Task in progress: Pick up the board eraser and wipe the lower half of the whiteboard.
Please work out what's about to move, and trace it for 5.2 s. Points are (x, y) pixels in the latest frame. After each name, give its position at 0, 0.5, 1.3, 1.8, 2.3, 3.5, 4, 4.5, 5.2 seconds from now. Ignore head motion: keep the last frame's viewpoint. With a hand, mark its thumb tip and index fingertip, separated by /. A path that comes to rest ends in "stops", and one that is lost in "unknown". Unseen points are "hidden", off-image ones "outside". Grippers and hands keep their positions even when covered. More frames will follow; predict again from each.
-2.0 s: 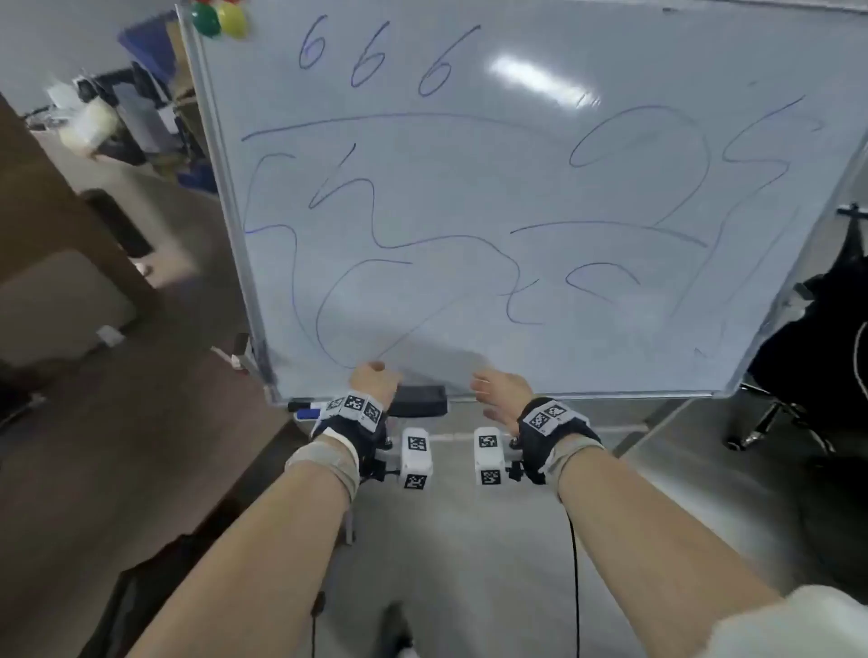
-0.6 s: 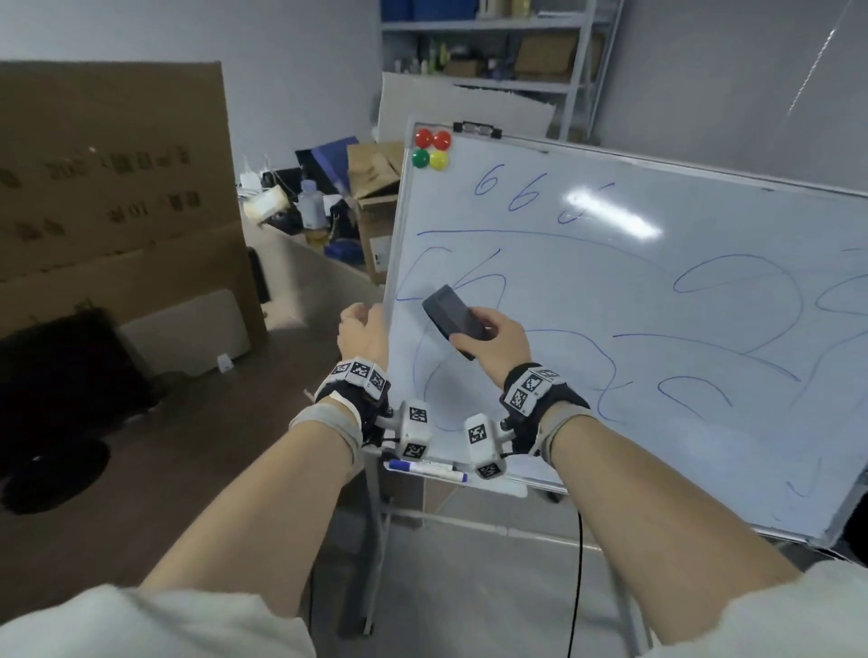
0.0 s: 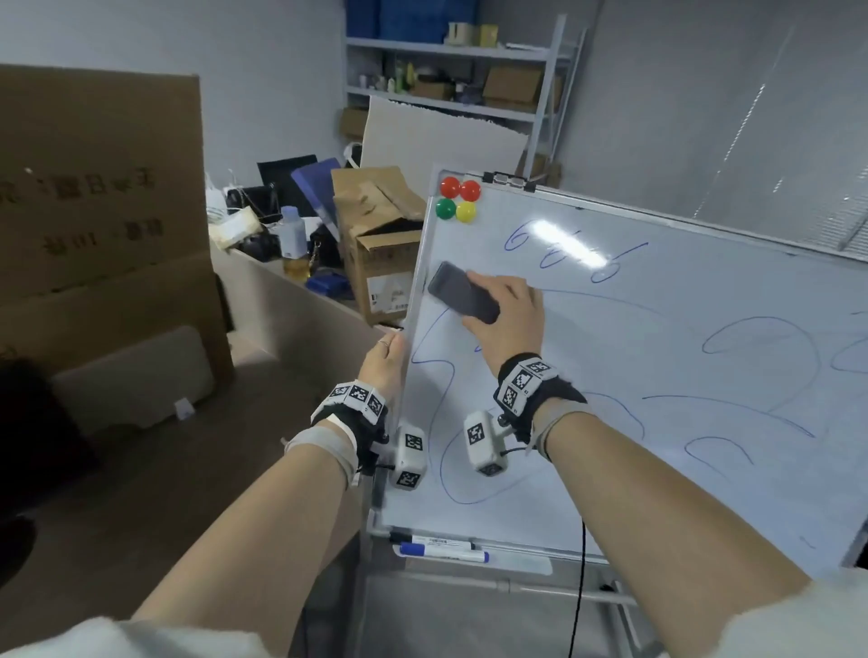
dark gray board eraser: (464, 293) (448, 311) (438, 338) (436, 357) (444, 422) (486, 438) (495, 448) (473, 481) (529, 469)
left hand: (400, 336)/(411, 340) (399, 339)/(414, 356) (352, 392)/(393, 414) (350, 405)/(396, 427) (391, 445)/(359, 434) (422, 509)/(388, 546) (436, 520)/(423, 541) (437, 519)/(422, 538) (439, 530)/(415, 536)
right hand: (466, 317)/(473, 273) (453, 334)/(455, 290) (446, 361)/(445, 318) (444, 377)/(440, 336) (452, 443)/(447, 406) (500, 460)/(491, 424) (508, 470)/(500, 434) (489, 503)/(476, 467) (539, 493)/(536, 455)

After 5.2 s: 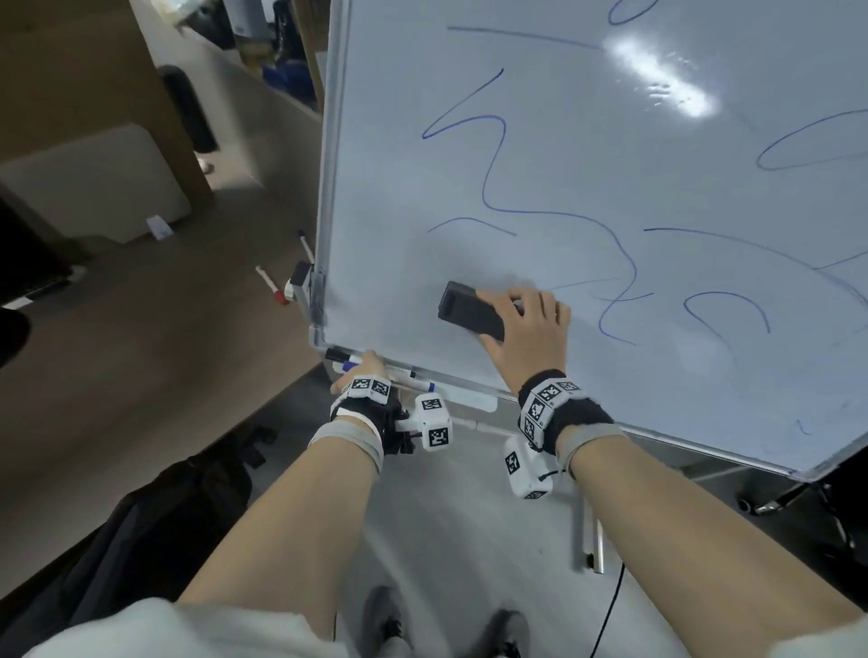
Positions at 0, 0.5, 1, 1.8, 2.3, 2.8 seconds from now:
dark gray board eraser: (473, 311) (509, 326) (524, 270) (584, 325) (640, 348) (669, 324)
left hand: (379, 366)/(360, 369) (466, 393)/(460, 394) (471, 411)/(460, 413) (498, 420)/(478, 415) (574, 433)/(559, 434) (551, 400)/(545, 405)
right hand: (484, 339)/(487, 297) (525, 355)/(516, 314) (538, 300)/(550, 264) (596, 354)/(610, 322) (651, 376)/(664, 344) (678, 356)/(698, 322)

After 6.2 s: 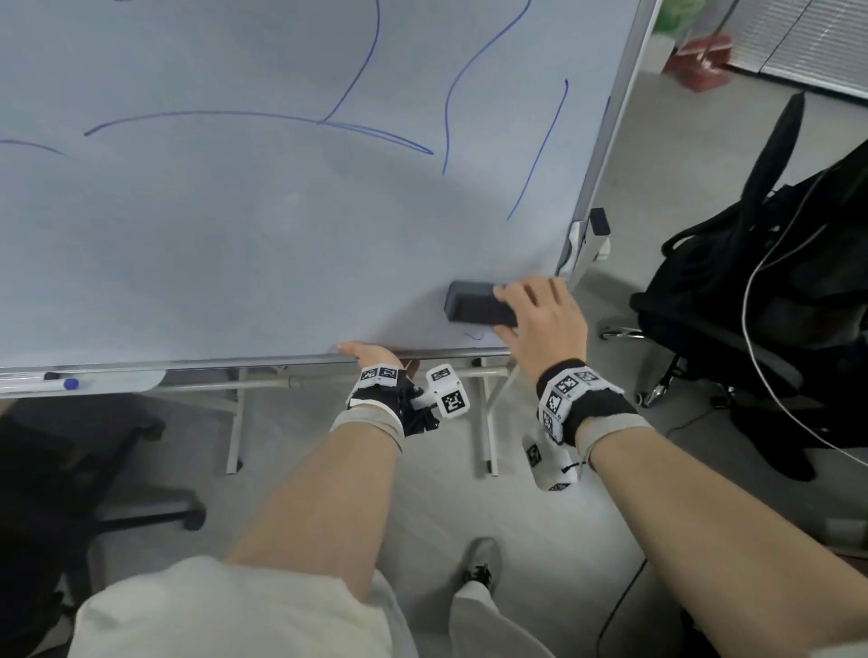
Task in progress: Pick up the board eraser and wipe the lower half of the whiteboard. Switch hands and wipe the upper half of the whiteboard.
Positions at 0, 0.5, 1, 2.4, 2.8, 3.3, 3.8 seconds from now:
dark gray board eraser: (481, 304) (454, 351) (476, 330) (548, 136) (536, 93) (554, 108) (440, 76)
right hand: (497, 335)/(506, 302) (476, 370)/(474, 342) (499, 356)/(498, 324) (537, 195)/(577, 162) (636, 165)/(640, 132) (583, 184)/(562, 160) (585, 178)/(580, 154)

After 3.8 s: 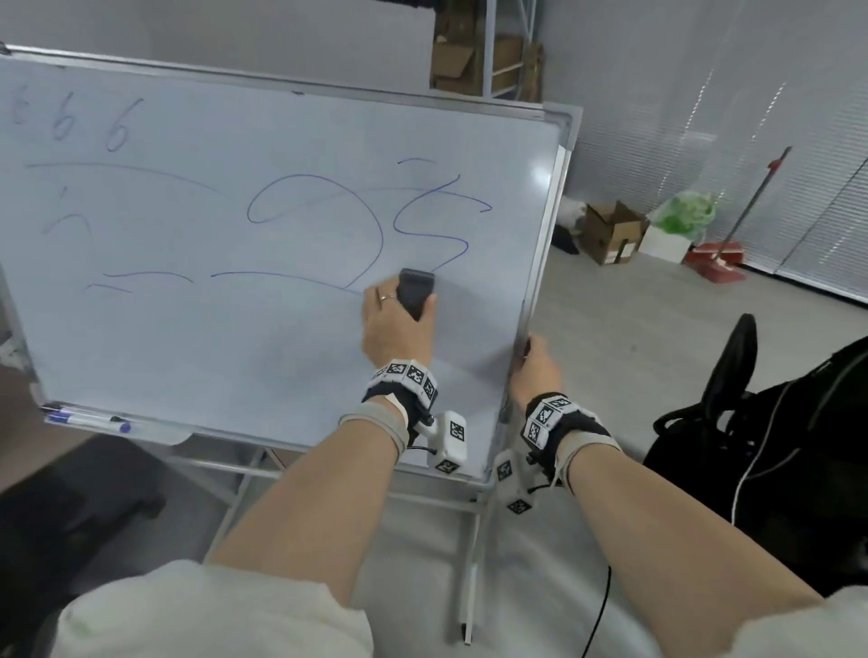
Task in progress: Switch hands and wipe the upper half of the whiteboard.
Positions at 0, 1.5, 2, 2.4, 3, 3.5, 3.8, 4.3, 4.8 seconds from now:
dark gray board eraser: (414, 294) (414, 252) (413, 324) (382, 301) (373, 232) (478, 223) (417, 190) (437, 182) (427, 190)
left hand: (432, 296)/(403, 283) (435, 252)/(404, 237) (430, 317)/(399, 314) (399, 294)/(368, 296) (392, 225)/(359, 225) (497, 229)/(470, 202) (436, 190)/(402, 171) (459, 186)/(431, 169) (444, 192)/(418, 170)
right hand: (519, 366)/(521, 348) (542, 295)/(535, 313) (544, 299)/(544, 317) (542, 303)/(542, 319) (552, 242)/(547, 252) (563, 245)/(557, 254) (564, 248)/(557, 255) (558, 252)/(546, 258) (561, 256)/(553, 257)

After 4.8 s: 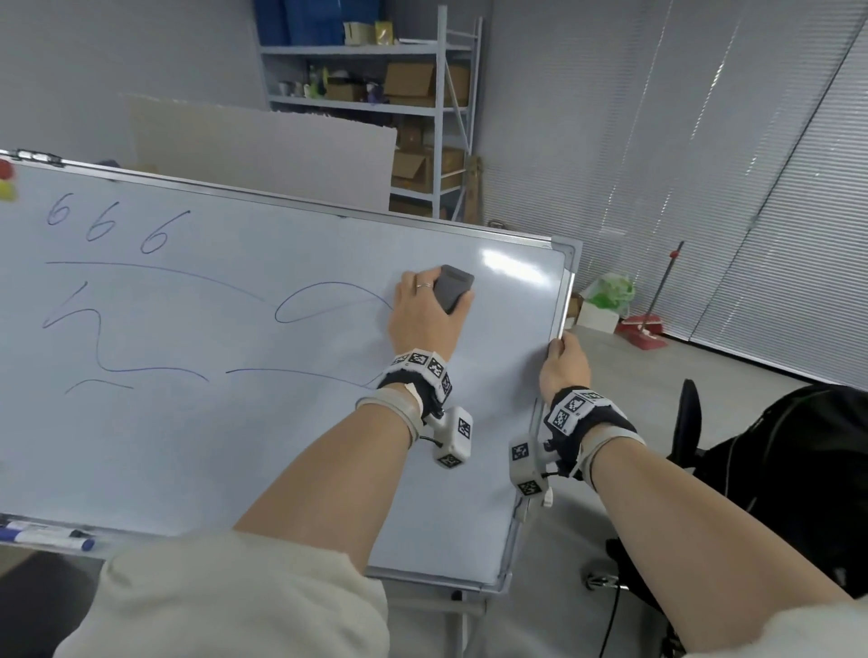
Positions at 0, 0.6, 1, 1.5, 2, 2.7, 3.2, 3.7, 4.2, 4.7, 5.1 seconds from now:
dark gray board eraser: (450, 289) (420, 336) (373, 366) (390, 372) (402, 376) (387, 374) (344, 370) (295, 362) (298, 317) (344, 278) (296, 267)
left hand: (467, 291)/(441, 273) (435, 338)/(411, 323) (389, 366)/(365, 353) (407, 357)/(372, 356) (322, 394)/(314, 394) (279, 434)/(221, 430) (239, 425)/(183, 422) (211, 378)/(165, 391) (187, 365)/(162, 391) (193, 373)/(162, 392) (147, 371)/(114, 384)
right hand: (562, 341)/(551, 341) (525, 367)/(551, 348) (500, 393)/(531, 368) (394, 417)/(419, 362) (407, 414)/(419, 370) (381, 401)/(403, 367) (346, 393)/(366, 358) (304, 382)/(310, 346) (309, 334)/(317, 299) (337, 302)/(358, 269) (289, 292)/(310, 258)

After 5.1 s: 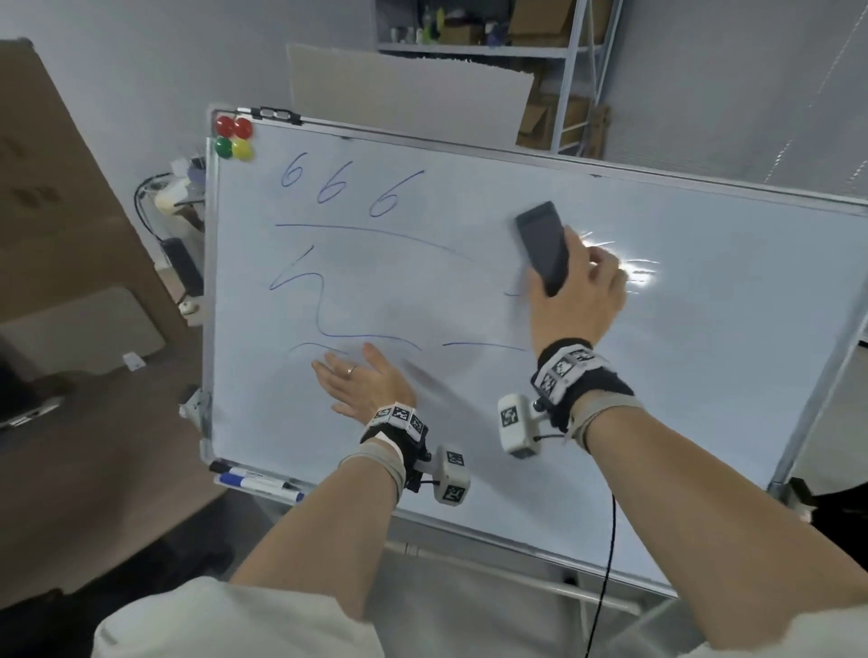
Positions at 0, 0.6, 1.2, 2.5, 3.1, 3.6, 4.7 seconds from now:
dark gray board eraser: (544, 246) (520, 308) (465, 359) (402, 332) (317, 359) (285, 345) (449, 331)
left hand: (365, 347)/(330, 355) (353, 355)/(324, 359) (349, 374)/(315, 383) (281, 365)/(258, 376) (247, 374)/(227, 381) (213, 355)/(190, 359) (231, 323)/(225, 331)
right hand: (532, 274)/(562, 235) (508, 331)/(544, 305) (476, 385)/(483, 347) (409, 364)/(420, 330) (335, 382)/(329, 347) (303, 371)/(295, 335) (424, 349)/(460, 352)

